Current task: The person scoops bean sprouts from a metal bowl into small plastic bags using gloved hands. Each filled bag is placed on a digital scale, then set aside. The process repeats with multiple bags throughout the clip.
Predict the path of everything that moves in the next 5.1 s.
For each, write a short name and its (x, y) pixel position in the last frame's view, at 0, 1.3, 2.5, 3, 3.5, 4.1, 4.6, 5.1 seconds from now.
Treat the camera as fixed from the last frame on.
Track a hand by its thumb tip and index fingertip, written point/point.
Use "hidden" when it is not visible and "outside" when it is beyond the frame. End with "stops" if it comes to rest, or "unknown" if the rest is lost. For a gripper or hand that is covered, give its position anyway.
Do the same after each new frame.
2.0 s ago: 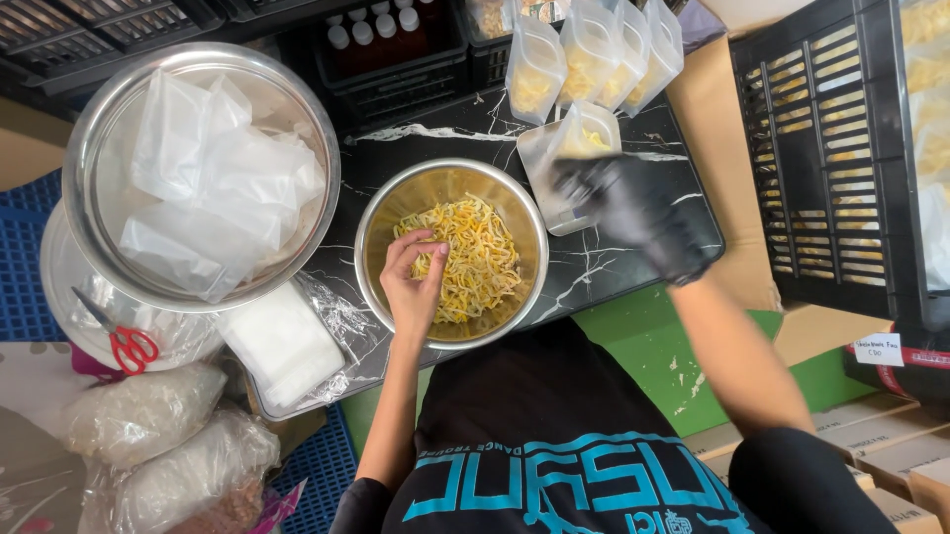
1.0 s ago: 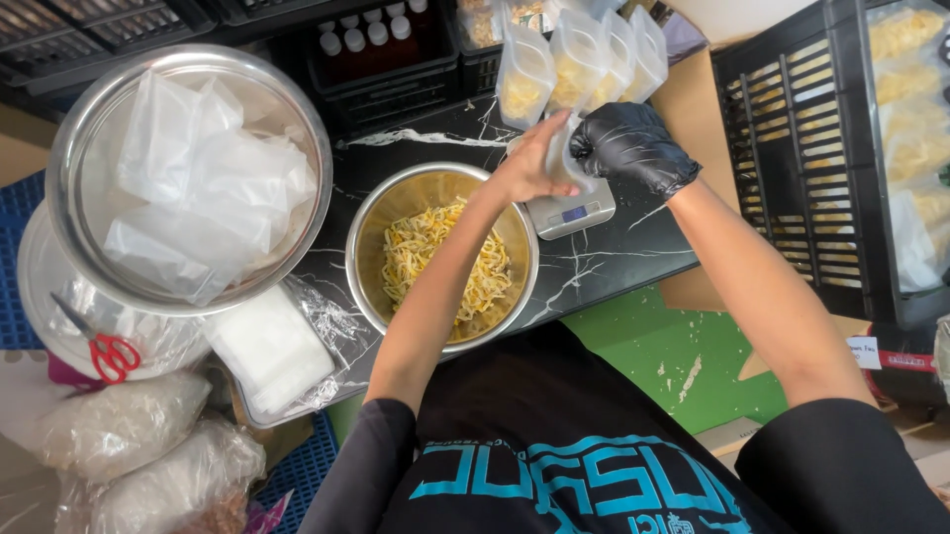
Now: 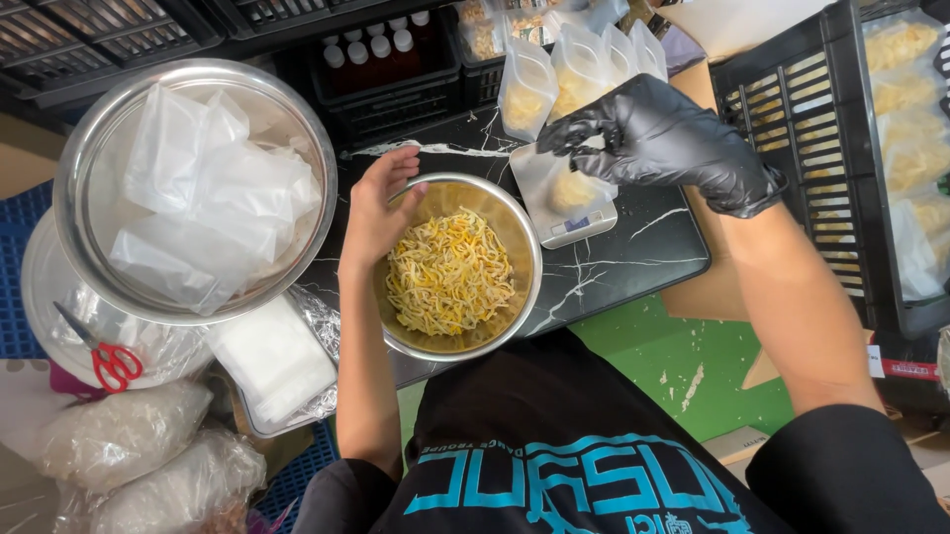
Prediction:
small translucent plastic bag: (576, 184) (576, 184) (582, 162) (446, 120) (426, 103) stops
small translucent plastic bag: (171, 264) (171, 264) (171, 264) (171, 264) (171, 264) (171, 264) (160, 236) (137, 234)
left hand: (428, 187)/(418, 150) (488, 196)/(487, 166) (598, 201)/(559, 107) (468, 142)/(430, 84) (378, 127)/(330, 70) (189, 192)/(141, 177) (190, 282)/(243, 221) (204, 299)/(239, 214)
right hand: (577, 168)/(564, 150) (596, 152)/(605, 141) (661, 148)/(647, 133) (618, 213)/(609, 203) (529, 213)/(513, 198) (470, 231)/(465, 222) (476, 228)/(469, 218) (496, 232)/(489, 222)

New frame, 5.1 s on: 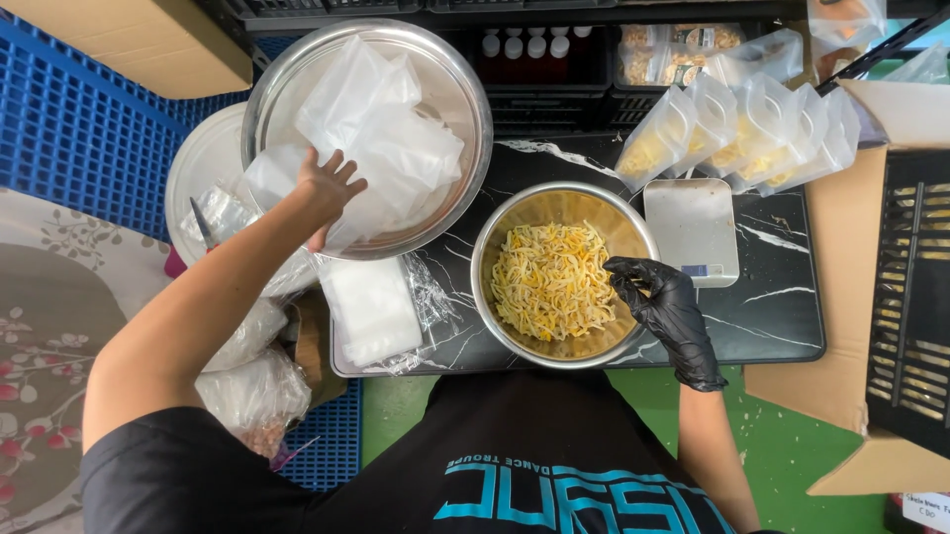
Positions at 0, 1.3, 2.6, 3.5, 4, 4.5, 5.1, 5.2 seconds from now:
small translucent plastic bag: (297, 190) (575, 270) (447, 303) (453, 283) (468, 281) (510, 280) (520, 282) (520, 282)
handful of bean sprouts: hidden hidden (532, 258) (563, 224) (564, 239) (568, 228) (538, 242) (533, 237)
left hand: (312, 254)/(362, 184) (571, 301)/(587, 220) (483, 312)/(439, 244) (488, 287)/(441, 223) (500, 286)/(456, 222) (540, 301)/(500, 217) (547, 301)/(517, 227) (545, 300)/(519, 234)
right hand: (609, 278)/(605, 266) (597, 271)/(602, 270) (534, 274)/(523, 243) (550, 245)/(555, 200) (554, 240)/(557, 210) (568, 259)/(549, 188) (527, 258)/(507, 199) (537, 259)/(513, 203)

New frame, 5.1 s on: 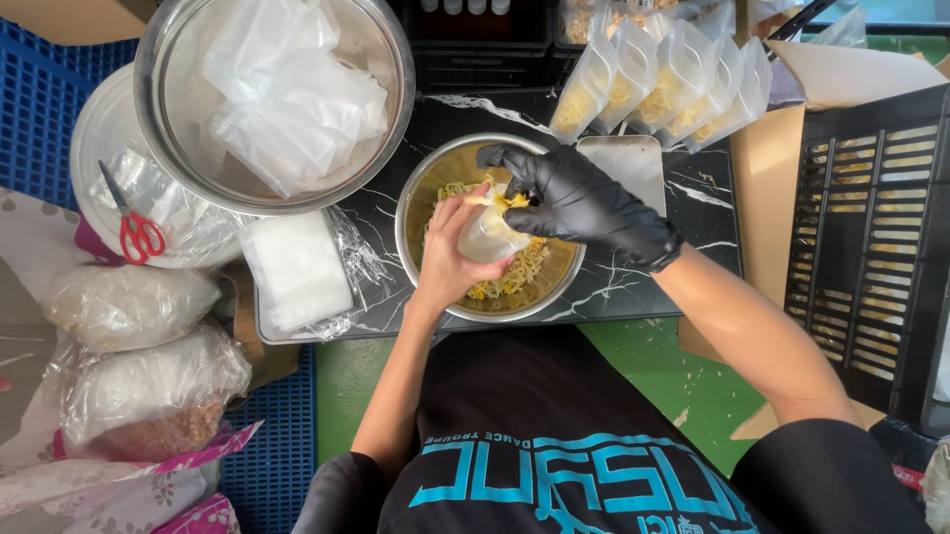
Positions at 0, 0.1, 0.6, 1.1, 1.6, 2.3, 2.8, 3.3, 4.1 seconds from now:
small translucent plastic bag: (490, 230) (489, 233) (484, 242) (470, 233) (482, 229) (488, 226) (464, 229) (478, 226) (490, 233)
handful of bean sprouts: (508, 200) (502, 197) (489, 220) (484, 202) (490, 202) (492, 205) (456, 207) (473, 200) (497, 203)
left hand: (517, 262)/(486, 188) (515, 262)/(488, 196) (510, 267)/(486, 211) (498, 251)/(456, 179) (511, 255)/(469, 178) (509, 256)/(467, 180) (466, 248)/(461, 194) (502, 256)/(468, 180) (512, 261)/(481, 186)
right hand: (497, 217)/(475, 155) (507, 220)/(481, 161) (493, 247)/(508, 232) (526, 215)/(512, 190) (544, 162)/(524, 152) (521, 171)/(518, 174) (517, 193)/(507, 177) (512, 202)/(515, 194) (492, 196)/(501, 177)

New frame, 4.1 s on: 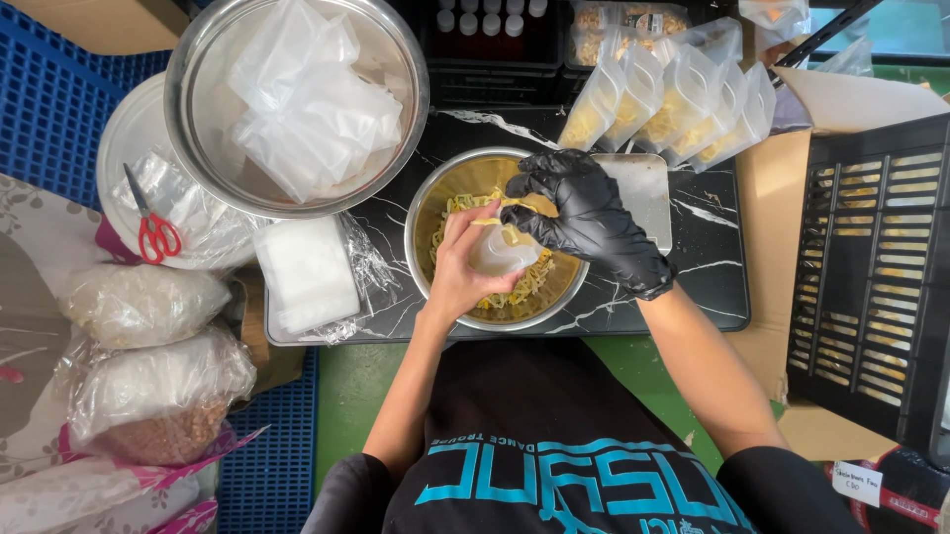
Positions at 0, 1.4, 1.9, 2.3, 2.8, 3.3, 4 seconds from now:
small translucent plastic bag: (503, 249) (697, 172) (682, 184) (669, 187) (669, 187) (674, 177) (601, 135)
left hand: (525, 276)/(496, 203) (707, 213)/(698, 135) (687, 212)/(667, 130) (645, 191)/(641, 189) (545, 145)/(547, 163) (683, 225)/(672, 123) (618, 159)/(596, 86)
right hand: (507, 213)/(517, 195) (780, 190)/(789, 180) (766, 206)/(768, 194) (759, 201)/(769, 194) (514, 283)/(509, 230) (517, 282)/(514, 250) (523, 280)/(517, 265)

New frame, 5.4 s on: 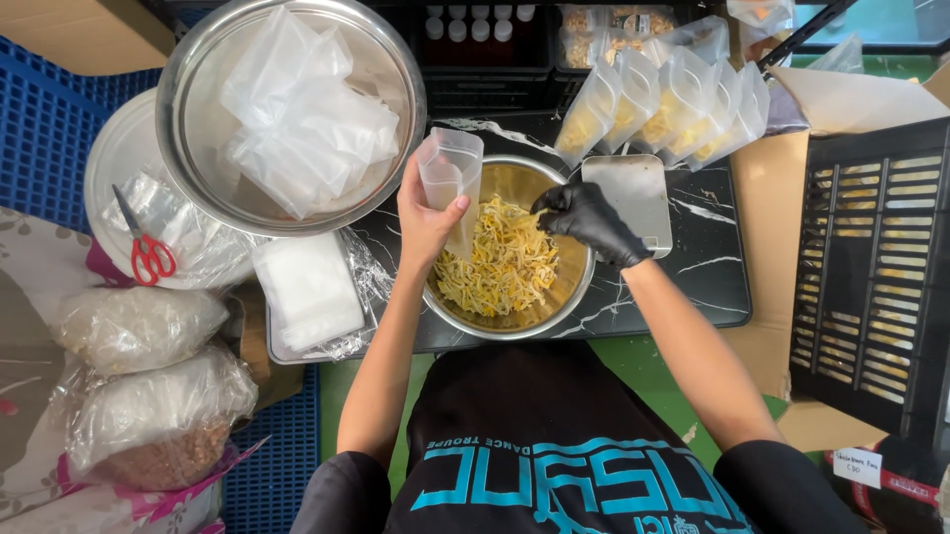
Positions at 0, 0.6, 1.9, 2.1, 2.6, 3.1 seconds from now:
small translucent plastic bag: (451, 184) (491, 204) (556, 196) (561, 190) (625, 167) (628, 177)
handful of bean sprouts: (531, 223) (585, 157) (571, 184) (573, 177) (633, 147) (623, 162)
black slotted plastic crate: (883, 274) (883, 274) (923, 353) (927, 348) (925, 344) (925, 341)
left hand: (474, 201)/(436, 139) (508, 224)/(489, 159) (560, 228)/(560, 160) (569, 223)/(564, 157) (639, 191)/(603, 136) (645, 194)/(609, 154)
right hand: (531, 230)/(529, 213) (624, 141)/(600, 124) outside (932, 211)/(948, 217) (941, 198)/(939, 209) (911, 192)/(921, 208)

